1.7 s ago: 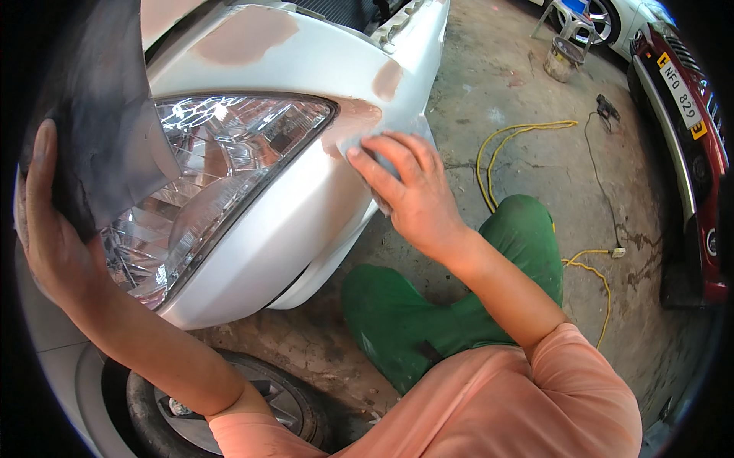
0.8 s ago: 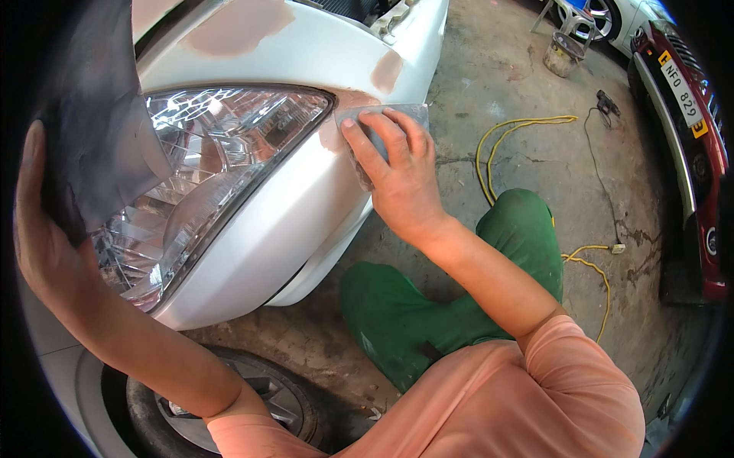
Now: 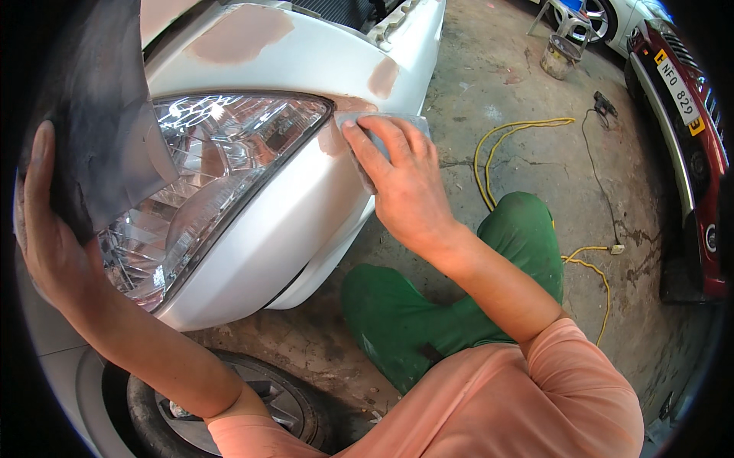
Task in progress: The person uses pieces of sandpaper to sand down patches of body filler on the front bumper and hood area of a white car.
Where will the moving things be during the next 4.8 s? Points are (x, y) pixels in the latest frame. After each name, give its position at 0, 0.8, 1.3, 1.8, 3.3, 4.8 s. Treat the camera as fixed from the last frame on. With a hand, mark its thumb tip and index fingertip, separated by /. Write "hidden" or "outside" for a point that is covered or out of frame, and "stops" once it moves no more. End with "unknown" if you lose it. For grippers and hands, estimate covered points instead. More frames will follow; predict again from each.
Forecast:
dark gray rectangular sheet: (105, 117) (109, 115) (103, 114) (105, 121) (99, 117) (284, 190)
light gray rectangular sheet: (382, 144) (388, 155) (387, 152) (384, 168) (387, 142) (495, 122)
left hand: (58, 177)/(54, 132) (63, 179)/(61, 134) (60, 182)/(59, 136) (57, 182)/(54, 135) (62, 172)/(65, 134) (275, 204)/(244, 174)
right hand: (373, 171)/(349, 132) (387, 186)/(354, 168) (385, 189)/(353, 169) (382, 198)/(349, 179) (388, 180)/(356, 156) (504, 141)/(495, 109)

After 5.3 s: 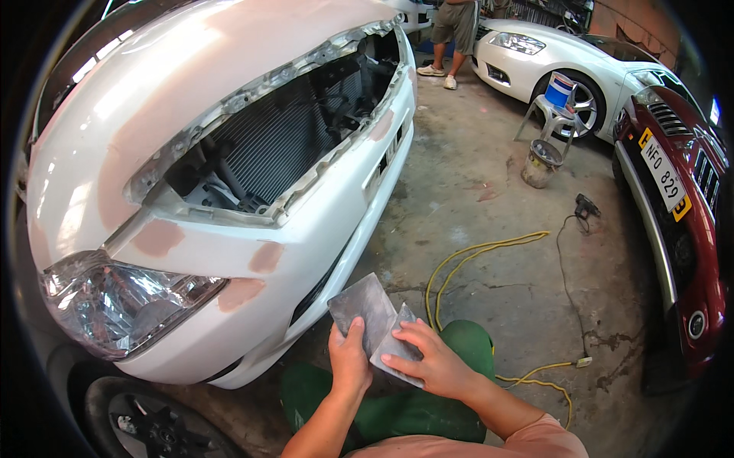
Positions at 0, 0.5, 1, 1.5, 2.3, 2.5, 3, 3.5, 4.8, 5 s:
dark gray rectangular sheet: (362, 313) (334, 319) (362, 345) (375, 345) (381, 340) (380, 339) (377, 340) (374, 341) (337, 360) (345, 354)
light gray rectangular sheet: (400, 346) (436, 310) (438, 330) (272, 322) (247, 310) (248, 307) (242, 310) (243, 308) (411, 347) (429, 311)
left hand: (357, 318)/(358, 308) (317, 325)/(322, 306) (356, 347)/(358, 329) (373, 345)/(368, 335) stops
right hand: (407, 370)/(382, 360) (436, 328)/(430, 308) (444, 323)/(443, 304) (303, 333)/(274, 320) (272, 324)/(247, 309) (276, 326)/(249, 307) (269, 329)/(242, 310) (269, 329)/(243, 306) (413, 335)/(416, 324) (435, 311)/(437, 297)

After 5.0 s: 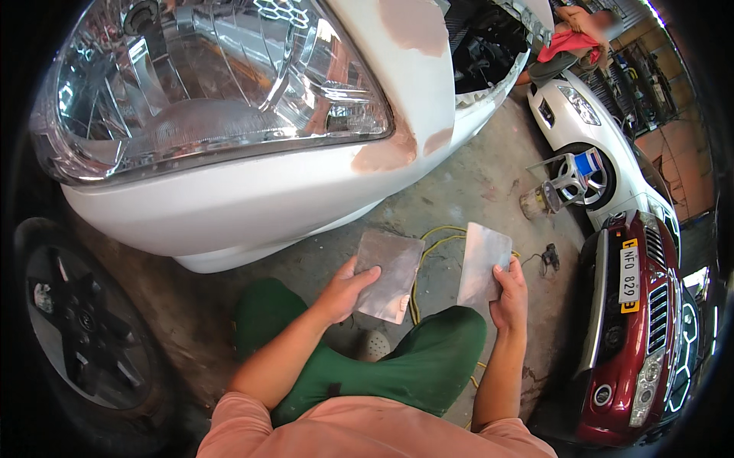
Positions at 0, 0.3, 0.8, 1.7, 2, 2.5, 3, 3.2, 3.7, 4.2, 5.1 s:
dark gray rectangular sheet: (387, 275) (394, 274) (384, 269) (388, 277) (377, 266) (394, 268) (493, 300) (492, 312) (503, 329) (507, 313) (580, 301)
light gray rectangular sheet: (484, 266) (452, 263) (408, 302) (417, 290) (436, 234) (427, 235) (427, 249) (433, 264) (447, 269) (428, 263) (505, 340)
left hand: (377, 269)/(379, 256) (386, 275)/(386, 263) (380, 274)/(375, 265) (384, 276)/(378, 265) (370, 269)/(365, 254) (397, 274)/(387, 260) (494, 296)/(490, 297) (493, 311)/(490, 311) (504, 334)/(503, 332) (506, 311)/(501, 308) (592, 294)/(560, 285)
right hand: (494, 267)/(494, 257) (459, 278)/(455, 260) (410, 322)/(396, 309) (418, 311)/(414, 292) (438, 252)/(441, 232) (439, 237)/(434, 227) (440, 251)/(431, 237) (445, 267)/(435, 254) (459, 277)/(449, 263) (440, 268)/(431, 256) (513, 331)/(503, 334)

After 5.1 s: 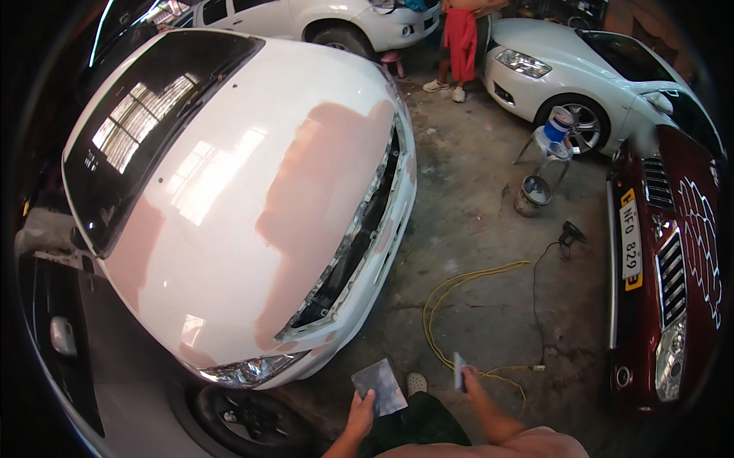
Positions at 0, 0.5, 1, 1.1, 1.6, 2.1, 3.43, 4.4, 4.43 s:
dark gray rectangular sheet: (380, 388) (376, 374) (425, 391) (447, 398) (546, 428) (573, 403) (542, 439) (546, 394) (551, 391)
light gray rectangular sheet: (460, 372) (469, 390) (510, 424) (540, 425) (598, 416) (578, 443) (528, 457) (623, 388) (628, 387)
left hand: (371, 390)/(372, 382) (361, 369)/(368, 353) (414, 386)/(422, 365) (442, 394)/(450, 370) (555, 422)/(554, 398) (577, 402)/(575, 378) (552, 420)/(560, 413) (543, 402)/(538, 382) (547, 400)/(542, 382)
right hand: (462, 366)/(462, 367) (479, 381)/(490, 366) (521, 421)/(554, 396) (549, 421)/(584, 395) (594, 417)/(629, 386) (574, 445)/(601, 424) (546, 454)/(541, 420) (623, 402)/(634, 374) (626, 402)/(637, 374)

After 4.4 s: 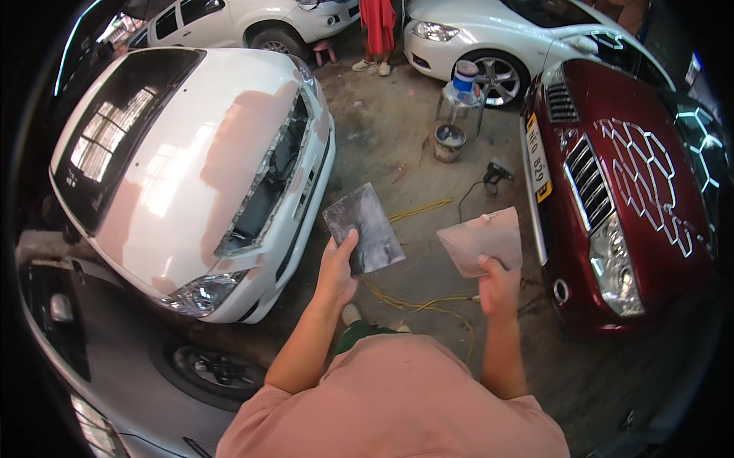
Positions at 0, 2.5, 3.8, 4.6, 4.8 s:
dark gray rectangular sheet: (364, 229) (351, 273) (421, 240) (361, 196) (372, 194)
light gray rectangular sheet: (482, 242) (476, 225) (488, 253) (324, 193) (335, 192)
left hand: (354, 232)/(356, 223) (348, 279)/(339, 264) (428, 242)/(423, 231) (333, 212)/(340, 205) (341, 212)/(343, 199)
right hand: (482, 257)/(494, 230) (481, 233)/(484, 227) (497, 266)/(497, 254) (348, 234)/(342, 238) (351, 220)/(346, 216)

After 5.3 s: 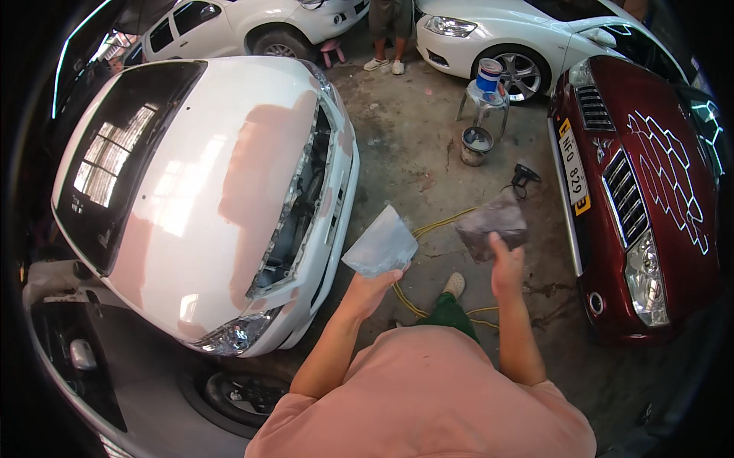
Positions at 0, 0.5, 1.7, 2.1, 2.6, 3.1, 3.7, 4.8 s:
dark gray rectangular sheet: (492, 227) (387, 310) (418, 283) (437, 263) (450, 251) (399, 320) (405, 295) (396, 314)
light gray rectangular sheet: (381, 244) (401, 240) (410, 257) (405, 280) (426, 282) (406, 256) (405, 254) (396, 256)
left hand: (397, 270)/(392, 243) (396, 238)/(407, 225) (411, 300)/(409, 256) (414, 300)/(415, 257) (420, 305)/(423, 255) (403, 294)/(410, 260) (405, 296)/(403, 254) (406, 299)/(401, 255)
right hand: (488, 241)/(486, 225) (395, 328)/(383, 302) (429, 295)/(423, 269) (437, 291)/(430, 267) (437, 274)/(442, 253) (413, 315)/(407, 300) (410, 305)/(405, 290) (407, 300)/(410, 281)

